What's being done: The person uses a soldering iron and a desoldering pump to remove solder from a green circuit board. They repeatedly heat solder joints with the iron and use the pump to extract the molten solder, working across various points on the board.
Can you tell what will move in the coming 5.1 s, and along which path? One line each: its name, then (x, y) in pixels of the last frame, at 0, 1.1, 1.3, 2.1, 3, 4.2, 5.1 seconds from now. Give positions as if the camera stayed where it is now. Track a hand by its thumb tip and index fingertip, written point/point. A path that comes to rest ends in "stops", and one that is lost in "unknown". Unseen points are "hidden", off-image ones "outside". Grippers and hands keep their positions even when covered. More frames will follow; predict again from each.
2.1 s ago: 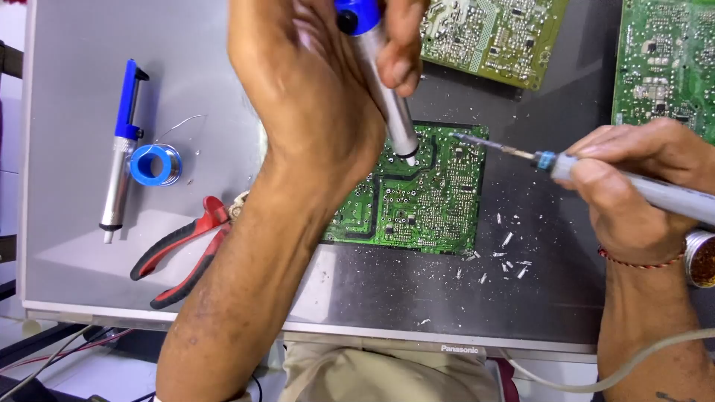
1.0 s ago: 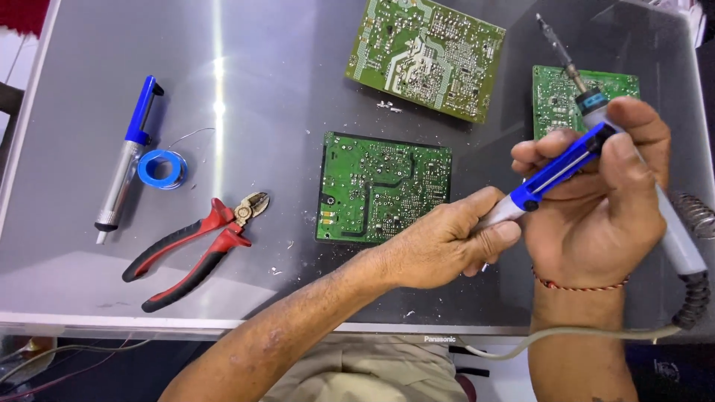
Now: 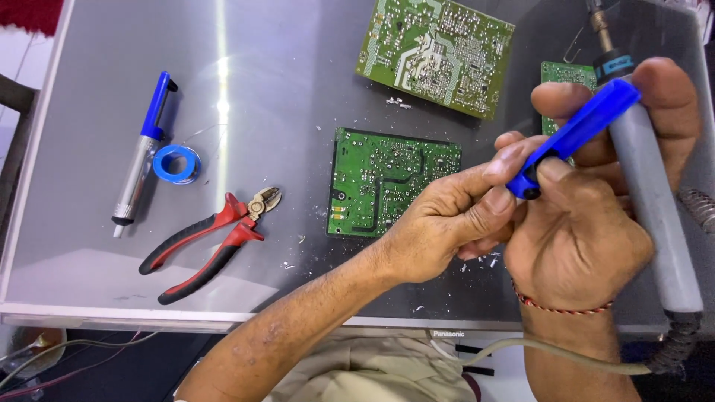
blue and silver desoldering pump: (516, 190) (399, 100) (401, 101) (376, 83) (381, 66) (362, 87) (372, 91)
grey soldering iron: (620, 92) (537, 190) (531, 189) (544, 226) (635, 173) (519, 167) (518, 168)
left hand: (505, 197)/(545, 146) (401, 113)/(437, 118) (404, 115)/(437, 120) (374, 97)/(411, 97) (409, 72)/(397, 55) (367, 68)/(368, 55) (382, 76)/(382, 72)
right hand: (558, 165)/(648, 83) (460, 209)/(518, 200) (457, 206)/(513, 200) (484, 240)/(526, 232) (639, 170)/(620, 159) (538, 161)/(536, 156) (535, 160)/(535, 161)

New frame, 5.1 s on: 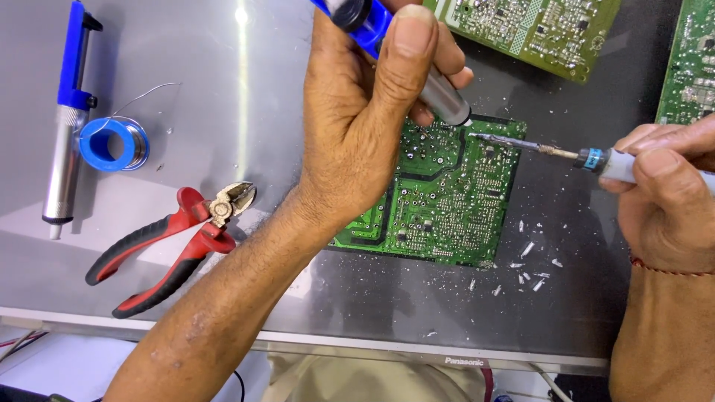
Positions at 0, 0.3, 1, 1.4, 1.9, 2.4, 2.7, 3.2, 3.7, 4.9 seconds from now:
blue and silver desoldering pump: (389, 54) (391, 53) (391, 54) (396, 58) (405, 63) (416, 64) (363, 35) (404, 66) (412, 67) (350, 3)
grey soldering iron: (616, 164) (614, 164) (614, 163) (614, 165) (613, 163) (614, 163) (632, 165) (623, 166) (620, 166) (613, 165)
left hand: (408, 26)/(414, 9) (412, 26)/(418, 7) (410, 31)/(423, 3) (416, 35)/(426, 15) (427, 43)/(434, 17) (441, 52)/(448, 32) (373, 5)/outside (422, 41)/(434, 19) (431, 53)/(439, 18) outside
right hand: (652, 157)/(649, 155) (650, 159)/(649, 154) (649, 158)/(646, 155) (651, 159)/(650, 155) (651, 159)/(650, 153) (653, 156)/(652, 151) (671, 153)/(666, 157) (661, 157)/(666, 157) (661, 157)/(665, 155) (650, 154)/(658, 152)

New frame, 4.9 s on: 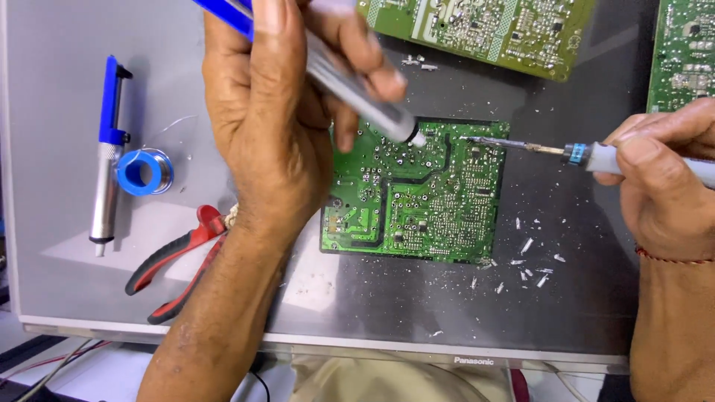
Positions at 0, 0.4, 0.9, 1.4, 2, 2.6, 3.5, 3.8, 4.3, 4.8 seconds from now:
blue and silver desoldering pump: (299, 50) (258, 40) (221, 76) (243, 40) (192, 11) (376, 89) (386, 97) (382, 91) (342, 77) (363, 86)
grey soldering iron: (600, 157) (592, 155) (593, 157) (590, 156) (595, 155) (602, 158) (605, 157) (618, 157) (610, 156) (609, 158)
left hand: (275, 12)/(306, 4) outside/(260, 1) (34, 7)/(222, 76) outside outside (396, 80)/(381, 53) (409, 83)/(391, 59) (385, 69)/(374, 55) (346, 51)/(337, 45) (376, 65)/(362, 50)
right hand: (634, 144)/(642, 142) (622, 138)/(635, 141) (622, 141)/(630, 136) (621, 140)/(630, 131) (621, 143)/(619, 140) (633, 143)/(626, 140) (639, 144)/(632, 141) (652, 144)/(648, 141) (645, 142)/(638, 140) (640, 146)/(635, 141)

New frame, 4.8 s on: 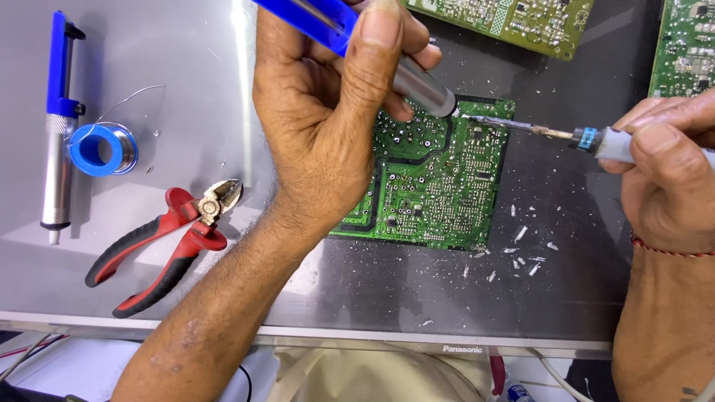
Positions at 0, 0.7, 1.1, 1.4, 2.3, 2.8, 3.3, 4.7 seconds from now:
blue and silver desoldering pump: (363, 47) (364, 52) (371, 53) (376, 55) (373, 55) (372, 54) (342, 30) (359, 50)
grey soldering iron: (611, 144) (612, 143) (612, 143) (610, 143) (608, 142) (607, 142) (615, 151) (602, 156)
left hand: (380, 20)/(362, 2) (386, 27)/(372, 8) (396, 32)/(378, 13) (401, 33)/(378, 11) (401, 36)/(377, 6) (398, 36)/(377, 14) (359, 11)/outside (375, 27)/(367, 10)
right hand: (645, 131)/(639, 127) (648, 129)/(646, 128) (646, 131)/(642, 128) (645, 130)/(640, 126) (644, 132)/(639, 126) (643, 132)/(640, 126) (652, 139)/(651, 133) (636, 146)/(628, 142)

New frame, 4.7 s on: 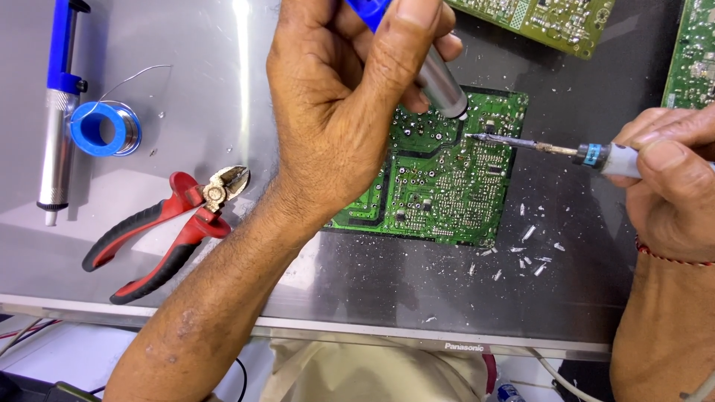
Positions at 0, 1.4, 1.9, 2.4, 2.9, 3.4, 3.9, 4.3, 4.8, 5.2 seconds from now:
blue and silver desoldering pump: (393, 31) outside (378, 22) (411, 47) (416, 53) outside (376, 33) (394, 49) (405, 58) (397, 51)
left hand: (415, 7)/outside outside outside (442, 17)/outside (448, 24)/outside outside (401, 2)/outside (426, 20)/outside (435, 26)/outside (429, 21)/outside

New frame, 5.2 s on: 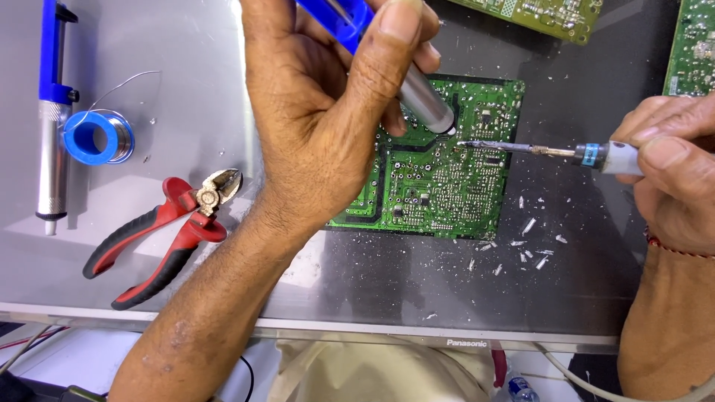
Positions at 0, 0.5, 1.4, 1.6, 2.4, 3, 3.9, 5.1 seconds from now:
blue and silver desoldering pump: (371, 47) (294, 24) (350, 67) (409, 40) (379, 69) (391, 81) (325, 41) (327, 40)
grey soldering iron: (616, 157) (612, 155) (611, 149) (617, 153) (620, 160) (620, 158) (636, 153) (625, 158)
left hand: (401, 14)/outside outside (340, 5)/(343, 44) (364, 30)/(410, 30) (419, 30)/outside (434, 44)/(396, 7) outside outside/(317, 2)
right hand: (650, 145)/(642, 136) (644, 138)/(651, 131) (645, 129)/(666, 124) (652, 136)/(660, 130) (655, 149)/(650, 139) (656, 146)/(649, 136) (677, 143)/(677, 132) (663, 148)/(656, 140)

